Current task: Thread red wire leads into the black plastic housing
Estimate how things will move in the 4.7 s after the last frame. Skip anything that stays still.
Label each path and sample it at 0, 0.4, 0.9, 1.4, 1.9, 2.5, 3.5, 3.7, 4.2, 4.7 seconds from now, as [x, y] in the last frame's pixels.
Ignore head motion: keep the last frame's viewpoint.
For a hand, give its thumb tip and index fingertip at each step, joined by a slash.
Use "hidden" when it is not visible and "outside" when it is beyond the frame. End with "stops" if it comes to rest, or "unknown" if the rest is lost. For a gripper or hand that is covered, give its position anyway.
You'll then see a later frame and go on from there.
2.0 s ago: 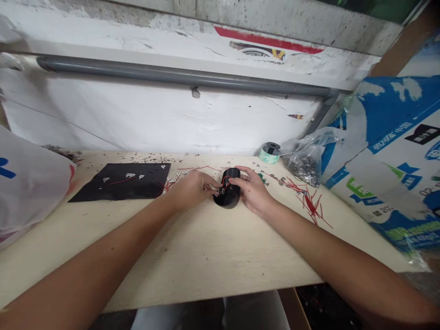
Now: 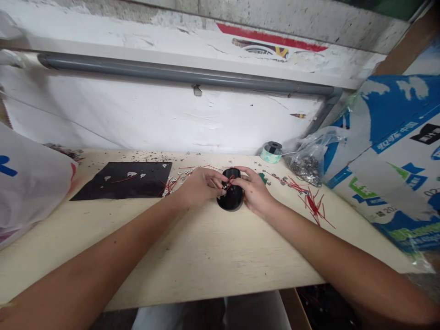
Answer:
red wire lead with metal contact: [229, 182] [229, 184] [229, 185] [231, 186] [230, 185] [229, 187] [223, 170] [219, 168] [215, 168] [222, 180]
left hand: [226, 194]/[229, 182] [227, 193]/[225, 189] [224, 196]/[226, 188] [229, 192]/[228, 189] [230, 189]/[225, 189] [227, 188]/[224, 185] [219, 174]/[224, 164] [216, 172]/[219, 159] [211, 173]/[212, 155] [220, 179]/[226, 182]
right hand: [232, 181]/[234, 168] [233, 181]/[235, 167] [233, 181]/[235, 166] [234, 181]/[235, 167] [234, 181]/[235, 167] [232, 180]/[236, 166] [231, 177]/[238, 164] [231, 177]/[239, 164] stops

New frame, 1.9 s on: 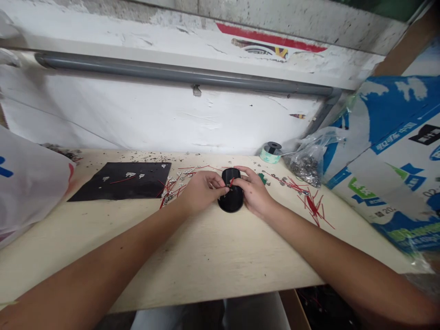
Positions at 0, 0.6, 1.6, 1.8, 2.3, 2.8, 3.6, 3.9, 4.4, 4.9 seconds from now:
black plastic housing: [231, 191] [231, 190] [229, 188] [229, 187] [230, 186] [231, 185] [233, 182] [234, 182] stops
red wire lead with metal contact: [230, 185] [229, 187] [223, 170] [218, 168] [215, 168] [221, 181] [219, 175] [223, 179] [222, 178] [220, 176]
left hand: [229, 190]/[224, 190] [226, 189]/[224, 186] [219, 175]/[224, 164] [215, 172]/[219, 159] [210, 173]/[212, 155] [219, 180]/[225, 183] [220, 175]/[222, 174] [225, 180]/[227, 184] [230, 194]/[236, 189] [229, 196]/[238, 189]
right hand: [233, 181]/[235, 167] [231, 180]/[235, 167] [230, 178]/[238, 165] [230, 178]/[239, 164] [230, 179]/[238, 165] [232, 178]/[241, 163] [231, 176]/[246, 161] [231, 176]/[247, 160] stops

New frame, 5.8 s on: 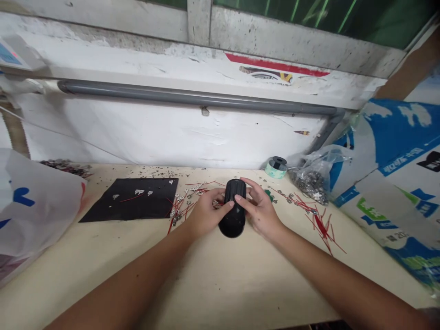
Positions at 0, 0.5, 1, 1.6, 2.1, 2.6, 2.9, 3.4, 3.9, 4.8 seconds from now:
black plastic housing: [233, 208] [218, 192] [211, 191] [217, 191] [225, 201] stops
red wire lead with metal contact: hidden hidden [228, 184] [233, 199] [244, 178] [227, 188] [228, 194] [224, 187] [228, 190] [230, 194]
left hand: [235, 203]/[234, 196] [217, 184]/[212, 186] [214, 182]/[209, 184] [218, 184]/[212, 186] [226, 196]/[225, 191] [224, 196]/[218, 178] [226, 195]/[229, 197] [220, 190]/[222, 191] [222, 191]/[227, 190] [225, 195]/[231, 197]
right hand: [237, 197]/[241, 180] [250, 186]/[249, 178] [231, 201]/[228, 185] [236, 198]/[235, 202] [251, 182]/[248, 184] [236, 191]/[238, 182] [233, 195]/[234, 183] [239, 192]/[237, 187] [236, 191]/[232, 195] [235, 198]/[226, 200]

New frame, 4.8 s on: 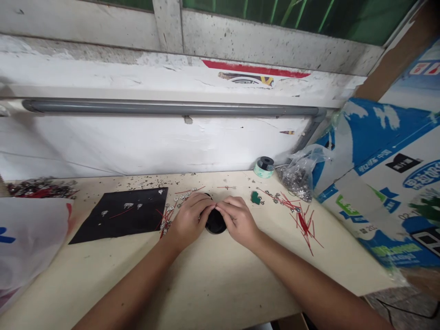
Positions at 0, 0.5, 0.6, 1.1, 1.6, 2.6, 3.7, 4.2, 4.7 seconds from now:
red wire lead with metal contact: [216, 204] [215, 206] [215, 206] [210, 190] [211, 203] [208, 200] [216, 206] stops
left hand: [212, 206]/[217, 208] [210, 205]/[216, 211] [210, 205]/[216, 211] [211, 205]/[216, 204] [214, 204]/[216, 203] [211, 202]/[206, 186] [210, 208]/[217, 211] stops
right hand: [221, 208]/[213, 210] [222, 209]/[213, 212] [222, 209]/[213, 213] [220, 199]/[218, 202] [219, 205]/[211, 202] [220, 205]/[216, 208] [220, 210]/[215, 214] stops

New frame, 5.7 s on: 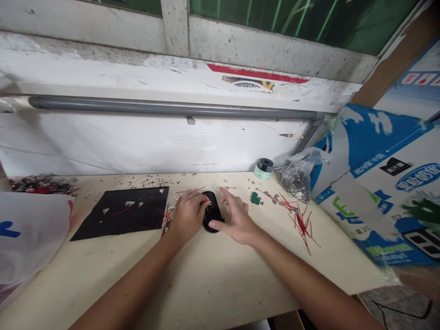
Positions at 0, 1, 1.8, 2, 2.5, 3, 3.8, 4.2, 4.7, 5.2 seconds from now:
right hand: [210, 223]/[220, 189] [204, 235]/[219, 188] [204, 234]/[218, 190] [207, 229]/[220, 189] [206, 230]/[220, 190] [211, 228]/[217, 203] [211, 228]/[220, 212] stops

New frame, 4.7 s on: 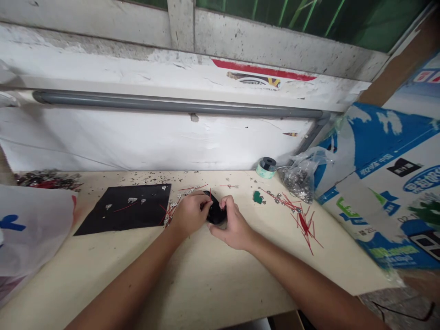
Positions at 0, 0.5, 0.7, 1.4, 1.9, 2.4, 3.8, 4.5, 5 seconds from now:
black plastic housing: [215, 209] [215, 209] [215, 208] [216, 209] [217, 209] [219, 198] [218, 212] [217, 213] [215, 215]
red wire lead with metal contact: [210, 202] [211, 201] [211, 202] [213, 201] [214, 196] [219, 191] [223, 201] [219, 206] [217, 209]
left hand: [209, 201]/[211, 208] [210, 201]/[212, 206] [210, 201]/[212, 206] [209, 202]/[212, 207] [208, 203]/[210, 210] [209, 195]/[208, 186] [222, 204]/[221, 198] [224, 205]/[219, 201] [221, 208]/[218, 203]
right hand: [213, 226]/[223, 211] [212, 226]/[223, 211] [212, 226]/[222, 211] [212, 226]/[222, 211] [214, 227]/[222, 211] [216, 216]/[228, 205] [219, 202]/[224, 209] [220, 203]/[225, 209] [220, 207]/[222, 209]

